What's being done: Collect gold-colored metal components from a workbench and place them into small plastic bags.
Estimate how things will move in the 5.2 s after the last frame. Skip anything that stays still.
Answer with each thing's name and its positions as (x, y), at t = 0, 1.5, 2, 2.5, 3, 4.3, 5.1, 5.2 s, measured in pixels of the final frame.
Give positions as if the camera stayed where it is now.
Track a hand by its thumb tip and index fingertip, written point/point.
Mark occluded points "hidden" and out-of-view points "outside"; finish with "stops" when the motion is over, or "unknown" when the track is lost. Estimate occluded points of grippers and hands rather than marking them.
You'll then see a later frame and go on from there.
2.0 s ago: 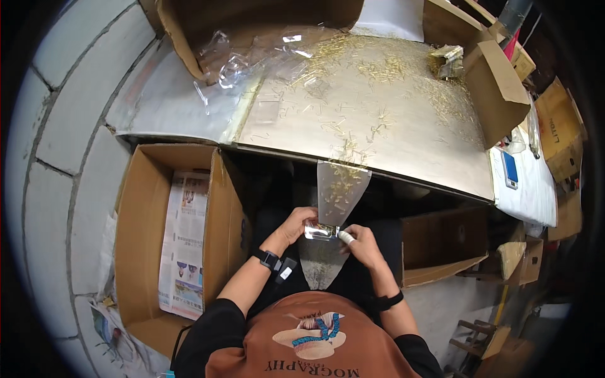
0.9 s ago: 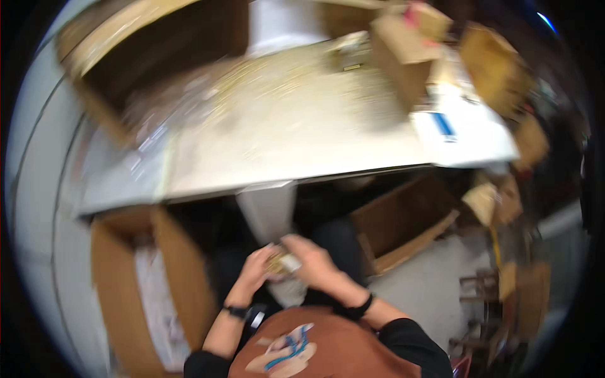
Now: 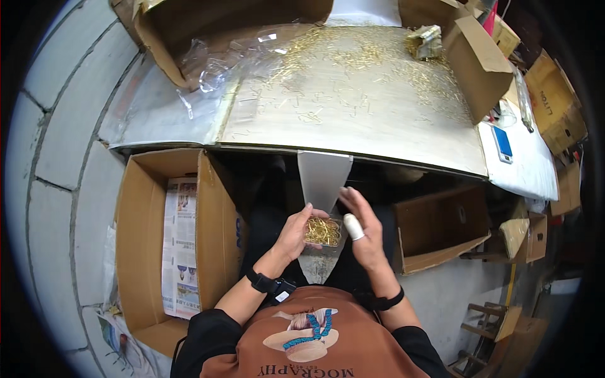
small clear plastic box: (322, 232) (320, 223) (313, 236) (315, 229) (318, 231) (327, 225) (268, 193) (204, 175)
left hand: (309, 206)/(325, 215) (309, 203)/(320, 205) (306, 215)/(316, 224) (304, 212)/(317, 213) (311, 214)/(322, 215) (313, 204)/(328, 209) (243, 169)/(267, 176) (183, 163)/(205, 163)
right hand: (346, 218)/(349, 189) (329, 196)/(318, 180) (347, 233)/(344, 221) (337, 236)/(334, 212) (324, 238)/(326, 210) (345, 227)/(345, 226) (334, 211)/(330, 208) (336, 213)/(332, 211)

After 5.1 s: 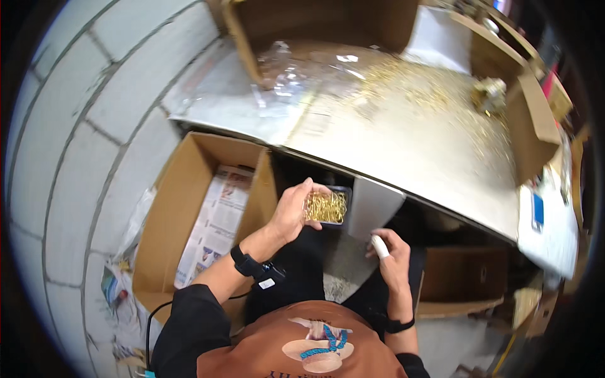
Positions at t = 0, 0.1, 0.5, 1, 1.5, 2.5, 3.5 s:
small clear plastic box: (326, 207) (271, 173) (229, 182) (240, 182) stops
small clear plastic box: (317, 123) (317, 123) (317, 123) (317, 123) (339, 105) (334, 244) (357, 249)
left hand: (308, 178)/(327, 190) (250, 155)/(271, 161) (221, 181)/(226, 181) (210, 187)/(208, 183) (360, 104)/(351, 104) (330, 234)/(335, 231) (351, 228)/(362, 234)
right hand: (377, 239)/(374, 236) (378, 242)/(374, 239) (374, 244)/(372, 243) (400, 208)/(398, 197) (411, 121)/(415, 110) (404, 161)/(413, 142) (366, 260)/(360, 240)

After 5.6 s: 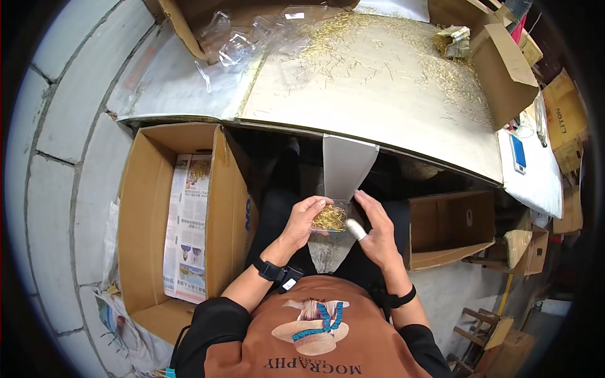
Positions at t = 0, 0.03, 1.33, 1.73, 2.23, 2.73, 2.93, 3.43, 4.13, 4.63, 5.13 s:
small clear plastic box: (329, 217) (329, 217) (330, 214) (326, 210) (321, 208) (311, 208) (302, 216) (315, 216) (333, 212) (325, 230) (338, 227)
left hand: (322, 200)/(333, 204) (322, 200)/(333, 204) (331, 208)/(332, 200) (329, 203)/(328, 197) (321, 200)/(323, 195) (308, 198)/(312, 195) (301, 205)/(304, 204) (306, 198)/(318, 204) (321, 189)/(336, 196) (321, 203)/(332, 219) (337, 197)/(345, 213)
right hand: (347, 225)/(352, 198) (346, 225)/(354, 194) (346, 209)/(348, 199) (347, 218)/(347, 208) (354, 226)/(341, 210) (378, 188)/(365, 164) (383, 104)/(373, 82) (367, 127)/(351, 108) (373, 215)/(358, 190) (365, 226)/(358, 214) (352, 213)/(350, 206)

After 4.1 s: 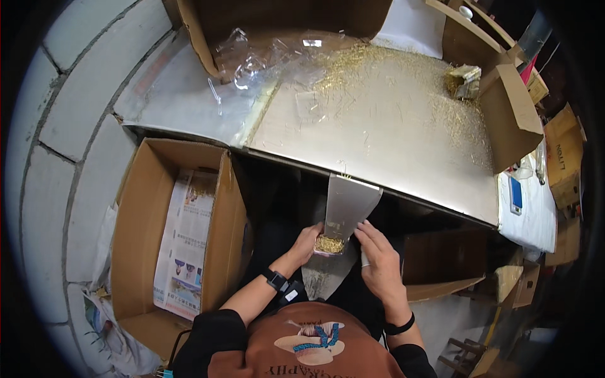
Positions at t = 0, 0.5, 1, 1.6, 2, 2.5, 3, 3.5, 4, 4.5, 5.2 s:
small clear plastic box: (330, 245) (320, 262) (335, 262) (340, 218) (324, 212) (286, 206) (220, 208) (182, 187) (200, 181) (191, 181) (189, 183)
left hand: (320, 222)/(334, 229) (319, 236)/(328, 252) (337, 234)/(342, 249) (342, 195)/(344, 203) (322, 193)/(327, 195) (268, 183)/(287, 188) (206, 186)/(224, 187) (172, 193)/(175, 190) (204, 187)/(205, 195) (194, 178)/(195, 183) (180, 188)/(178, 178)
right hand: (370, 254)/(359, 230) (361, 263)/(355, 251) (349, 250)/(348, 243) (411, 163)/(419, 149) (343, 222)/(345, 200) (305, 211)/(307, 188) (229, 232)/(219, 200) (320, 213)/(308, 189) (329, 221)/(322, 200) (354, 222)/(343, 207) (347, 215)/(344, 203)

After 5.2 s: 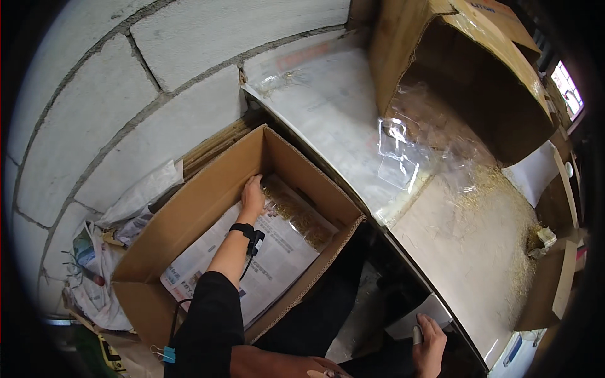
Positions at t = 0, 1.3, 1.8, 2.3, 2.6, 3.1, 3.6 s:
small clear plastic box: (452, 216) (452, 216) (452, 216) (452, 216) (452, 216) (442, 222) (419, 302)
left hand: (258, 188)/(262, 177) (274, 183)/(274, 177) (278, 186)/(275, 182) (266, 182)/(263, 173) (315, 172)/(317, 169) (436, 206)/(431, 199) (419, 292)/(423, 275)
right hand: (420, 326)/(423, 316) (405, 331)/(409, 322) (403, 335)/(405, 324) (406, 342)/(411, 328) (445, 332)/(452, 316) (461, 208)/(466, 197) (461, 290)/(469, 271)

